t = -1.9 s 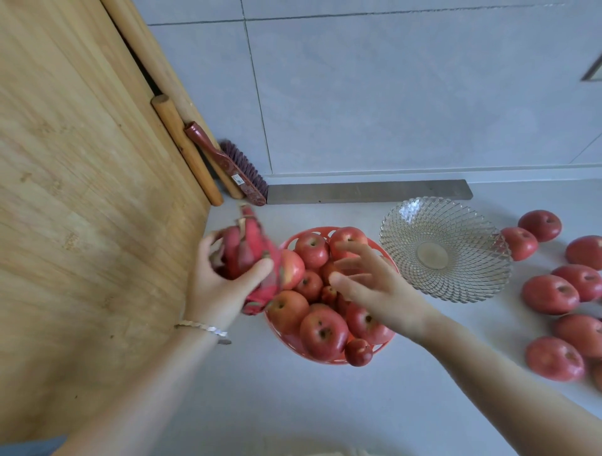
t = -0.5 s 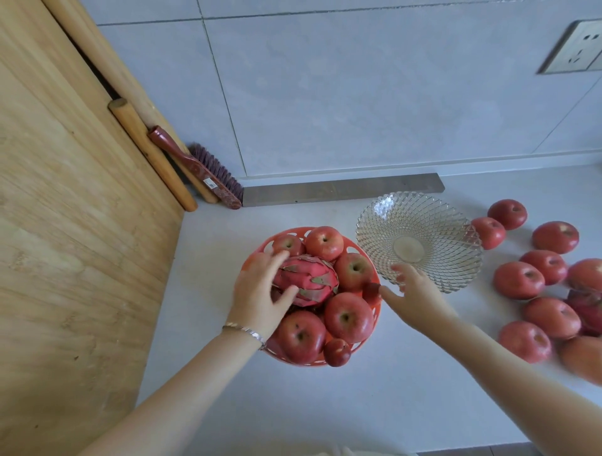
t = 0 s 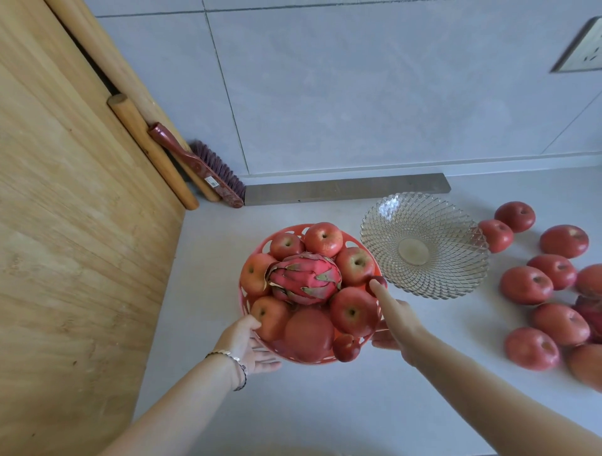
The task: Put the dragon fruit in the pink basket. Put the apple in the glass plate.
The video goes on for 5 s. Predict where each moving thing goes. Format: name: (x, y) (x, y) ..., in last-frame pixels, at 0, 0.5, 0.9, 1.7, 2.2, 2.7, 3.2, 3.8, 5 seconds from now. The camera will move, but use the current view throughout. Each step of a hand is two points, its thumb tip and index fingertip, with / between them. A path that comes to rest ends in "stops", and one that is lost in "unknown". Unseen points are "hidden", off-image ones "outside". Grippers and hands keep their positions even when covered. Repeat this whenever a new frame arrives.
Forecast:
pink plastic basket of fruit: (310, 294) (293, 226) (288, 213) stops
patterned glass plate: (423, 245) (423, 245) (423, 245) (425, 246) (440, 291) (440, 295) (445, 292) stops
red apple: (526, 285) (526, 285) (526, 285) (535, 283) (517, 281) (430, 283) (442, 285) stops
red apple: (552, 271) (552, 271) (552, 271) (552, 271) (552, 271) (552, 271) (552, 271) (556, 263) (471, 269)
red apple: (531, 349) (531, 349) (531, 349) (531, 349) (531, 349) (531, 349) (531, 349) (531, 349) (408, 299)
left hand: (262, 327)/(273, 336) (249, 254)/(250, 244) (265, 265)/(273, 266) (407, 289)/(408, 287) (402, 327)/(411, 325) (397, 323)/(400, 322) (460, 300)/(443, 257) (537, 334)/(516, 295) (416, 316)/(404, 275)
right hand: (368, 283)/(366, 308) (339, 227)/(340, 236) (341, 232)/(339, 237) (550, 290)/(540, 270) (516, 294)/(522, 262) (431, 305)/(424, 262) (482, 285)/(479, 243) (540, 277)/(548, 245) (467, 291)/(454, 253)

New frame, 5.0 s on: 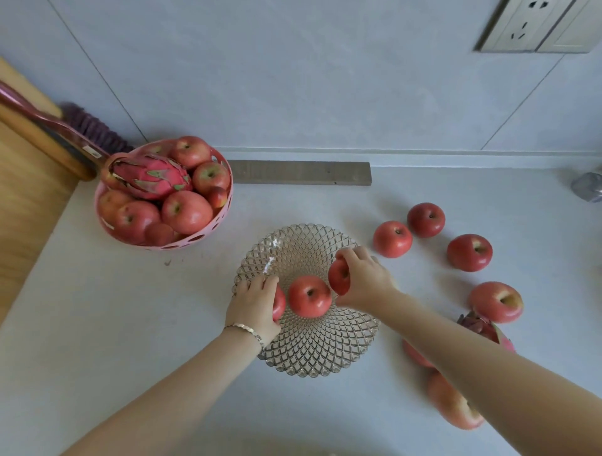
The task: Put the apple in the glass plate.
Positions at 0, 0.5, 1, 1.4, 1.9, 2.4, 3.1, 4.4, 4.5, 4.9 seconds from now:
red apple: (344, 276) (351, 282) (352, 284) (349, 295) (355, 297) (355, 297) (355, 297) hidden hidden hidden
red apple: (271, 303) (271, 286) (271, 281) (270, 279) (268, 287) (267, 296) stops
red apple: (392, 239) (392, 239) (392, 239) (392, 239) (391, 237) (385, 233) (283, 231) (291, 253) stops
red apple: (426, 219) (426, 219) (426, 219) (426, 219) (426, 219) (426, 219) (400, 207) (327, 257) stops
left hand: (278, 321)/(276, 275) (296, 310)/(290, 277) (309, 319)/(297, 267) (314, 314)/(296, 268) (333, 277)/(320, 235) (397, 263)/(390, 202) (311, 248)/(283, 208) (308, 269)/(293, 232) (306, 269)/(296, 229) (304, 268)/(290, 233)
right hand: (336, 300)/(335, 257) (317, 320)/(324, 275) (314, 316)/(329, 275) (329, 308)/(345, 279) (378, 241)/(388, 211) (383, 211)/(373, 215) (381, 220)/(396, 195) (297, 301)/(309, 258) (295, 312)/(309, 257) (297, 317)/(311, 254)

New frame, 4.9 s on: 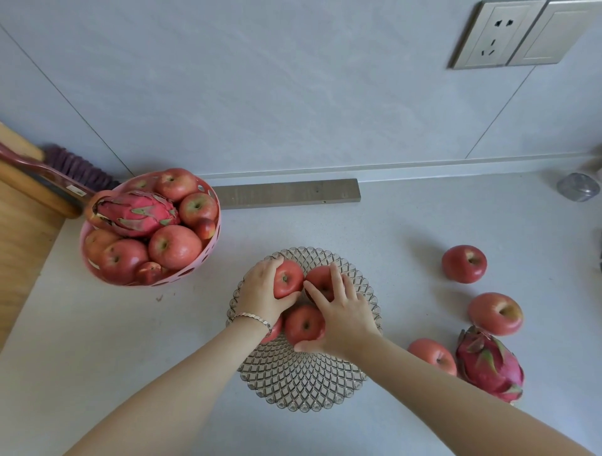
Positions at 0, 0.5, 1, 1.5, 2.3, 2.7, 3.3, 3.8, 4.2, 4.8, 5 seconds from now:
red apple: (432, 357) (432, 357) (432, 357) (432, 357) (391, 350) (287, 374) (292, 365) (292, 368) (287, 365) stops
large red-yellow apple: (460, 410) (460, 410) (460, 410) (460, 410) (460, 410) (460, 410) (454, 407) (383, 380) (328, 361) stops
left hand: (299, 294)/(282, 258) (305, 297)/(275, 267) (321, 352)/(300, 308) (329, 344)/(297, 284) (368, 413)/(379, 352) (311, 393)/(289, 343) (308, 395)/(290, 346) (312, 392)/(292, 343) (305, 385)/(291, 337) (304, 385)/(290, 333) (303, 383)/(290, 331)
right hand: (294, 348)/(305, 279) (342, 337)/(344, 279) (341, 336)/(344, 279) (330, 344)/(342, 279) (365, 367)/(388, 327) (329, 407)/(323, 365) (450, 432)/(455, 392) (371, 418)/(386, 357) (315, 385)/(324, 339) (311, 391)/(339, 331) (314, 384)/(347, 329)

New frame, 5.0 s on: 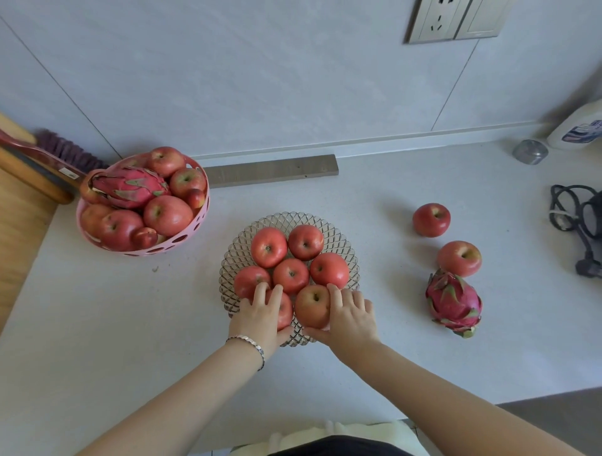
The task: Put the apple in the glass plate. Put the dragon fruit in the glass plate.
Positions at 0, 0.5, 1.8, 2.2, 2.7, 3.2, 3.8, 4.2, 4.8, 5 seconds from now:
pink dragon fruit: (453, 302) (453, 302) (453, 302) (453, 302) (453, 302) (453, 302) (453, 302) (448, 303) (339, 248) (313, 261)
red-yellow apple: (459, 259) (458, 255) (279, 242) (267, 268) (268, 267) (264, 267) (263, 265) hidden hidden hidden
red apple: (431, 220) (431, 220) (409, 217) (335, 217) (283, 229) stops
left hand: (292, 325)/(278, 283) (313, 262)/(310, 255) (292, 262)/(286, 218) (285, 283)/(270, 237) (286, 280)/(259, 247) (282, 282)/(263, 253) (279, 264)/(256, 227) (294, 258)/(298, 225) (282, 259)/(292, 227) (282, 259)/(292, 228)
right hand: (302, 325)/(329, 278) (436, 251)/(454, 226) (395, 228)/(409, 209) (320, 229)/(332, 192) (272, 246)/(283, 211) (275, 252)/(275, 213) (300, 238)/(307, 216) (426, 297)/(438, 268) (321, 231)/(350, 221) (291, 253)/(332, 234)

